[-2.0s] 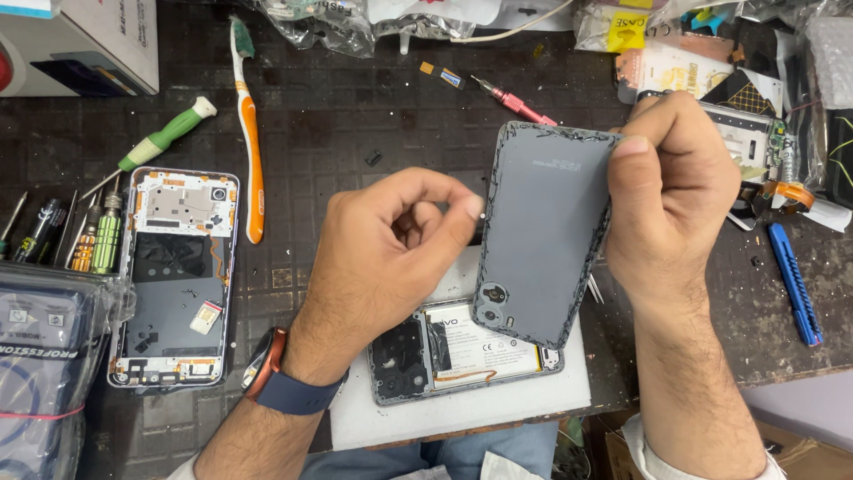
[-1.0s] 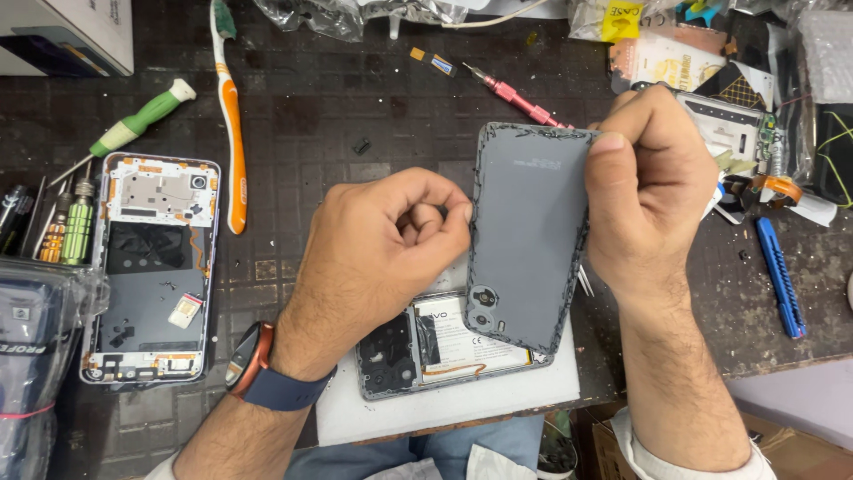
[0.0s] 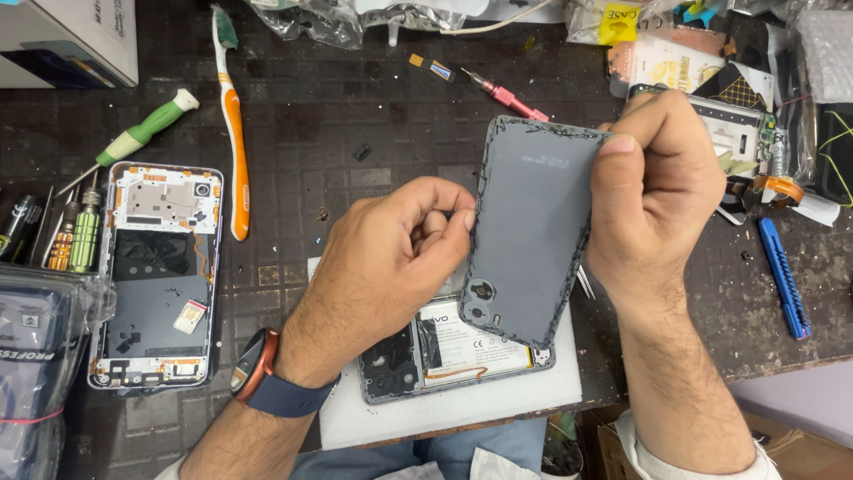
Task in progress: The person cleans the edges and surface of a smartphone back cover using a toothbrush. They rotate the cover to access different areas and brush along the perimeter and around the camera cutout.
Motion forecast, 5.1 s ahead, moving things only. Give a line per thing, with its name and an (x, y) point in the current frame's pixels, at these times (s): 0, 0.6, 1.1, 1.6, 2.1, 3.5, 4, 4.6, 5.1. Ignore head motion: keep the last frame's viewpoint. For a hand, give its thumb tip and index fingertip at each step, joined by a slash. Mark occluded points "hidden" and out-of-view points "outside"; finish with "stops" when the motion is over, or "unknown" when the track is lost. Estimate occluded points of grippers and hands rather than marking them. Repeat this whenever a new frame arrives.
grey smartphone back cover: (532, 229) (533, 230) (530, 235) (534, 227) (529, 226) (529, 225) (531, 231) (535, 246) (534, 242)
left hand: (467, 223)/(469, 220) (470, 226)/(466, 226) (465, 228)/(461, 229) (463, 222)/(458, 223) (469, 224)/(467, 224) (468, 220)/(468, 230) (479, 236)/(449, 278) (481, 257)/(451, 292) (473, 248)/(452, 283)
right hand: (619, 134)/(616, 175) (620, 128)/(622, 174) (607, 136)/(611, 172) (614, 130)/(616, 170) (610, 127)/(608, 171) (605, 128)/(608, 170) (606, 127)/(608, 170) (601, 143)/(610, 175) (604, 137)/(611, 172)

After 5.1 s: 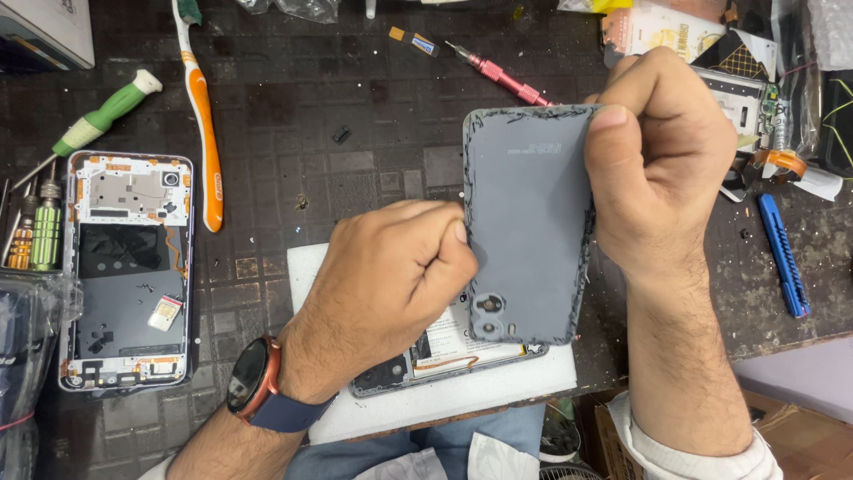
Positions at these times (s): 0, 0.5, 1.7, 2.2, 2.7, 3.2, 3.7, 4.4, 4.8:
grey smartphone back cover: (528, 224) (533, 207) (518, 219) (507, 215) (517, 220) (520, 200) (524, 242) (514, 229) (509, 227)
left hand: (462, 231)/(441, 269) (463, 214)/(464, 203) (455, 221)/(443, 227) (451, 206)/(425, 220) (467, 238)/(441, 237) (457, 270)/(446, 274) (354, 139)/(332, 124) (457, 216)/(456, 215) (454, 219)/(447, 223)
right hand: (605, 106)/(612, 146) (613, 101)/(614, 145) (588, 106)/(595, 151) (583, 104)/(579, 156) (591, 97)/(587, 148) (606, 84)/(596, 137) (603, 112)/(593, 167) (582, 117)/(579, 163) (578, 119)/(577, 168)

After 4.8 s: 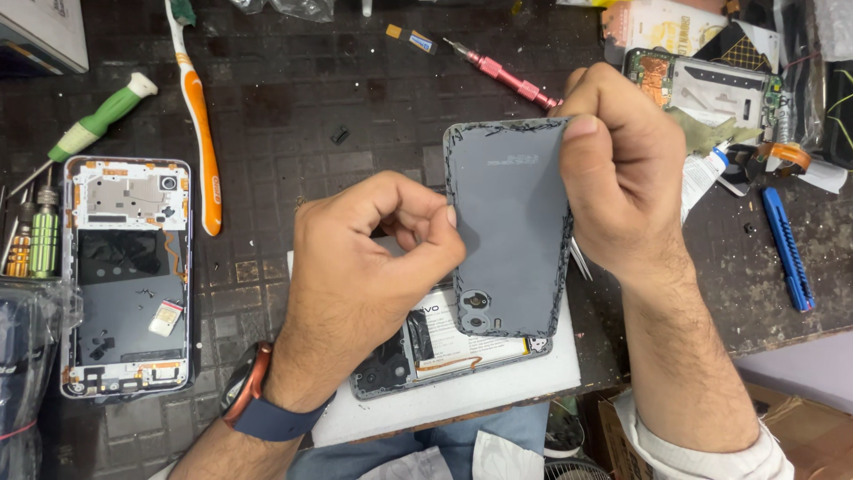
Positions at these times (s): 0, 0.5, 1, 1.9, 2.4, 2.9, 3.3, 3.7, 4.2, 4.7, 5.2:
grey smartphone back cover: (508, 227) (510, 228) (511, 223) (516, 226) (514, 229) (506, 241) (523, 276) (533, 256) (531, 266) (531, 257) (523, 250)
left hand: (453, 219)/(445, 223) (451, 217)/(435, 227) (418, 187)/(407, 198) (454, 212)/(449, 216) (452, 210)/(439, 220) (428, 205)/(417, 209) (253, 152)/(286, 199) (459, 213)/(454, 219) (473, 255)/(455, 259) (463, 255)/(458, 252) (453, 239)/(451, 246)
right hand: (577, 116)/(576, 166) (577, 118)/(579, 161) (580, 115)/(584, 156) (587, 113)/(584, 152) (584, 116)/(582, 157) (555, 132)/(568, 167) (548, 158)/(569, 193) (582, 142)/(586, 182) (570, 154)/(587, 188) (575, 154)/(588, 184) (569, 152)/(583, 179)

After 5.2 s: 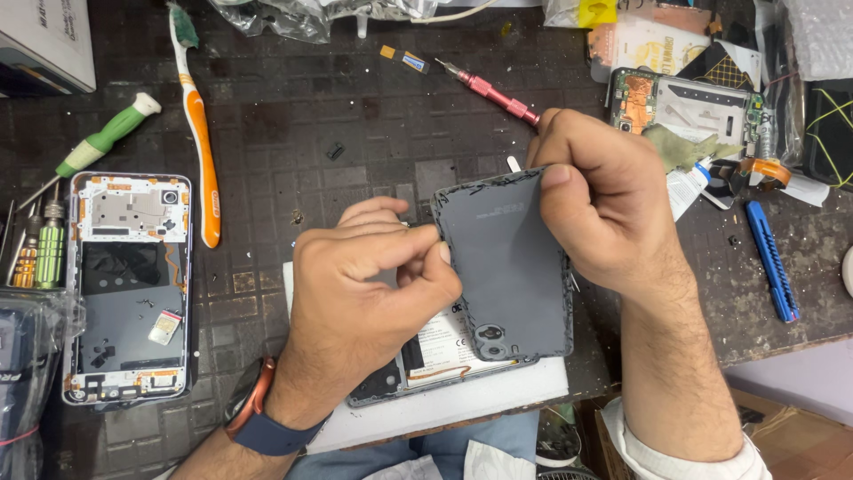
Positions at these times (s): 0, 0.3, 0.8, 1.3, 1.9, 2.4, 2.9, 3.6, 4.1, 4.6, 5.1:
grey smartphone back cover: (508, 263) (513, 265) (507, 271) (504, 244) (526, 236) (519, 238) (525, 227) (520, 229) (517, 238) (539, 223) (549, 203)
left hand: (440, 253)/(437, 259) (438, 249)/(445, 249) (445, 252)/(438, 256) (429, 247)/(429, 247) (475, 268)/(463, 280) (454, 277)/(449, 280) (443, 252)/(451, 246) (456, 258)/(459, 252) (456, 266)/(456, 263) (447, 259)/(459, 251) (488, 274)/(470, 274)
right hand: (550, 167)/(565, 194) (561, 152)/(581, 196) (548, 168)/(567, 195) (512, 207)/(492, 202) (545, 190)/(532, 186) (533, 197)/(532, 210) (543, 187)/(527, 188) (538, 188)/(528, 192) (532, 193)/(530, 207) (566, 180)/(546, 181) (585, 150)/(564, 168)

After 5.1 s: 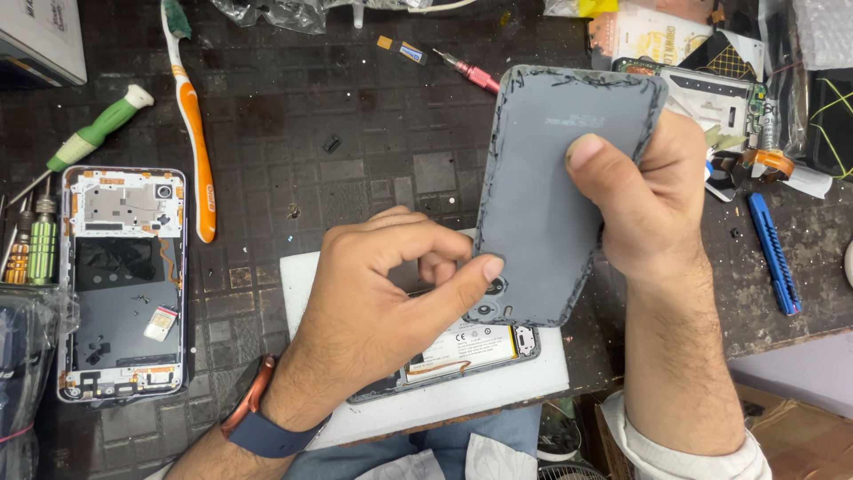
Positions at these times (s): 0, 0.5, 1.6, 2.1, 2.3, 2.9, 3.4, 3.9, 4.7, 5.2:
grey smartphone back cover: (553, 197) (478, 160) (409, 202) (403, 197) (393, 197) (385, 187) (388, 192) (386, 193) (412, 212) (419, 229)
left hand: (490, 270)/(472, 269) (453, 249)/(438, 239) (462, 243)/(442, 240) (455, 238)/(436, 236) (444, 231)/(429, 232) (439, 221)/(431, 222) (445, 226)/(433, 224) (442, 223)/(430, 228) (464, 252)/(453, 243) (466, 267)/(455, 248)
right hand: (592, 142)/(569, 161) (527, 240)/(496, 193) (500, 231)/(507, 224) (518, 227)/(520, 218) (560, 229)/(563, 232) (512, 253)/(508, 245) (512, 262)/(518, 256) (520, 253)/(525, 253) (492, 227)/(502, 214) (506, 235)/(509, 229)

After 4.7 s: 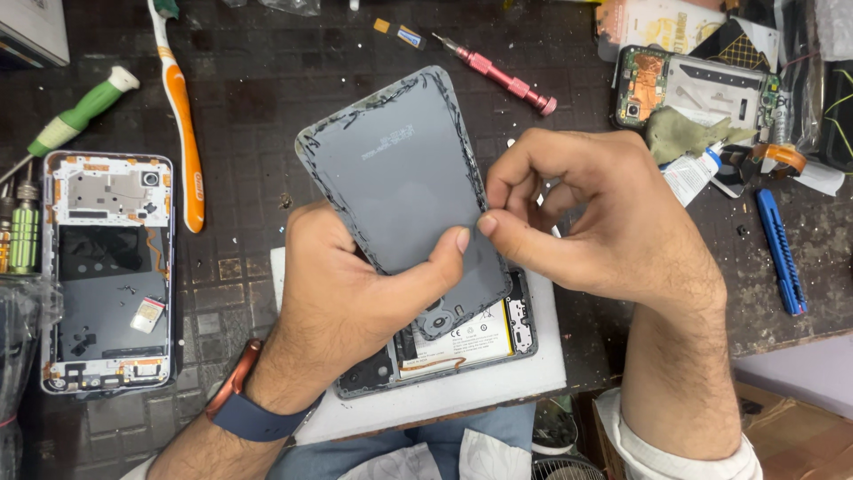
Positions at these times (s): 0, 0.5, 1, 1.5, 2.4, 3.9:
grey smartphone back cover: (409, 203) (416, 220) (452, 267) (457, 316) (445, 325) (459, 312)
left hand: (462, 245)/(451, 235) (464, 260)/(453, 240) (479, 310)/(473, 274) (467, 295)/(466, 300) (467, 307)/(471, 294) (465, 305)/(489, 239)
right hand: (492, 220)/(502, 207) (506, 228)/(509, 221) (509, 186)/(522, 179) (483, 220)/(492, 211) (478, 243)/(484, 240) (471, 263)/(500, 255)

